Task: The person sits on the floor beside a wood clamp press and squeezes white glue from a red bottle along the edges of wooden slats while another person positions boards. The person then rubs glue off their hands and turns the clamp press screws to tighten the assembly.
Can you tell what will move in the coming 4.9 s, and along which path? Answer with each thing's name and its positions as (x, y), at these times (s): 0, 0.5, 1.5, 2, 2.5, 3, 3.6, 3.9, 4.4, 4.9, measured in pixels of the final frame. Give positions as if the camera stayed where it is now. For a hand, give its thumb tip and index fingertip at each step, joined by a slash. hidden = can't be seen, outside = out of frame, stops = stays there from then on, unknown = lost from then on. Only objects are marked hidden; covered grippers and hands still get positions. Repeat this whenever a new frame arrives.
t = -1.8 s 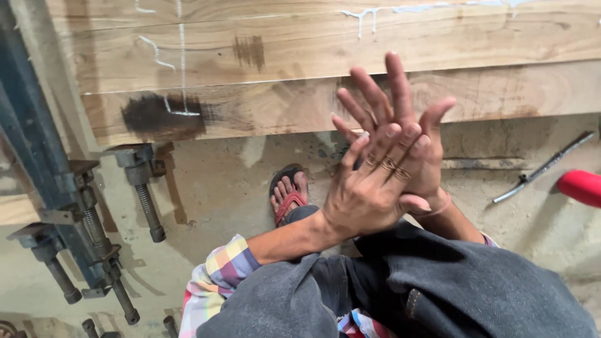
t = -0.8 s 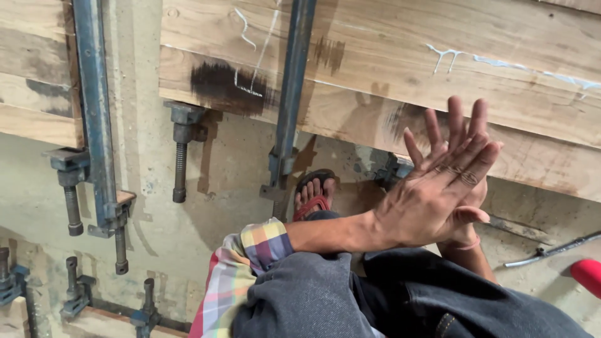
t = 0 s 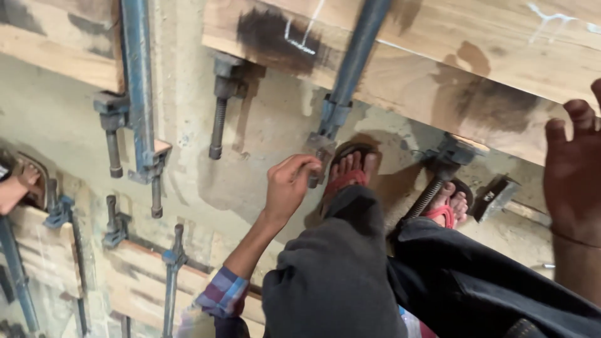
blue steel bar clamp with screw: (346, 84) (346, 84) (330, 93) (333, 96) (353, 86) (359, 83) (355, 84) (356, 78) stops
left hand: (311, 163)/(315, 163) (314, 206)/(305, 198) (315, 196)/(312, 192) (318, 194)/(315, 192) (327, 194)/(312, 187) (327, 192)/(314, 183) (328, 193)/(315, 183) (307, 199)/(293, 188) (417, 161)/(429, 147) (441, 166)/(456, 146)
right hand: outside outside (515, 145)/(505, 111) (517, 136)/(508, 110) (530, 115)/(486, 122) (524, 158)/(520, 145) (544, 164)/(527, 189) (568, 130)/(551, 177) (502, 177)/(492, 168) (488, 175)/(469, 169)

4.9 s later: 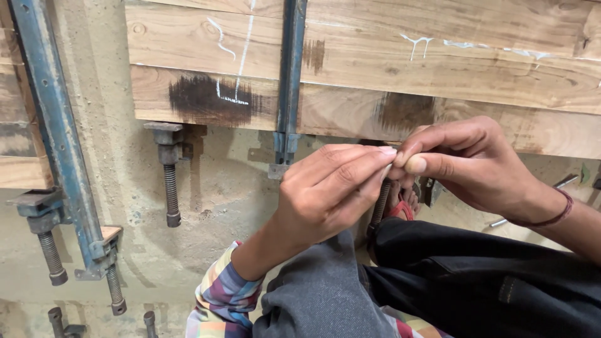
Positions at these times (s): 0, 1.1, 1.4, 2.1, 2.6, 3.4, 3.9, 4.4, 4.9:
left hand: (380, 168)/(386, 151) (385, 176)/(384, 163) (385, 180)/(381, 163) (382, 173)/(374, 162) (372, 173)/(372, 169) (375, 171)/(381, 149) (368, 161)/(378, 139) (382, 130)/(388, 112) (401, 123)/(408, 105)
right hand: (419, 164)/(404, 163) (414, 184)/(402, 166) (415, 183)/(401, 168) (403, 182)/(406, 145) (415, 170)/(407, 149) (406, 166)/(393, 161) (392, 164)/(381, 143) (382, 140)/(373, 133) (412, 132)/(406, 119)

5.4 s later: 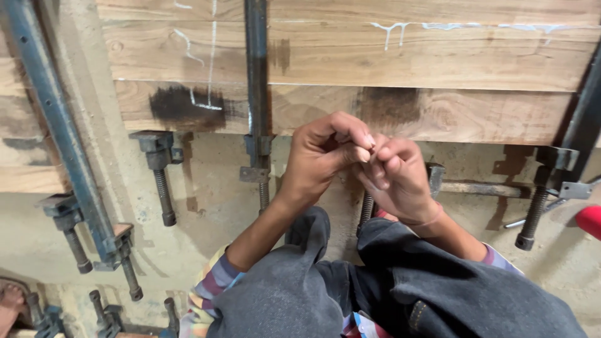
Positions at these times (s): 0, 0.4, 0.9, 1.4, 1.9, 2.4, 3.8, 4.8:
blue steel bar clamp with screw: (259, 111) (259, 111) (259, 111) (259, 111) (259, 111) (259, 111) (275, 100) (265, 72)
left hand: (364, 146)/(361, 139) (366, 156)/(364, 148) (348, 167)/(348, 159) (282, 137)/(288, 143) (342, 161)/(338, 157) (264, 213)/(249, 209) (268, 216)/(271, 218) (232, 206)/(236, 206)
right hand: (400, 158)/(387, 153) (372, 182)/(383, 169) (360, 179)/(369, 170) (378, 162)/(378, 163) (371, 161)/(374, 168) (399, 173)/(394, 175) (389, 208)/(399, 207) (444, 241)/(440, 238)

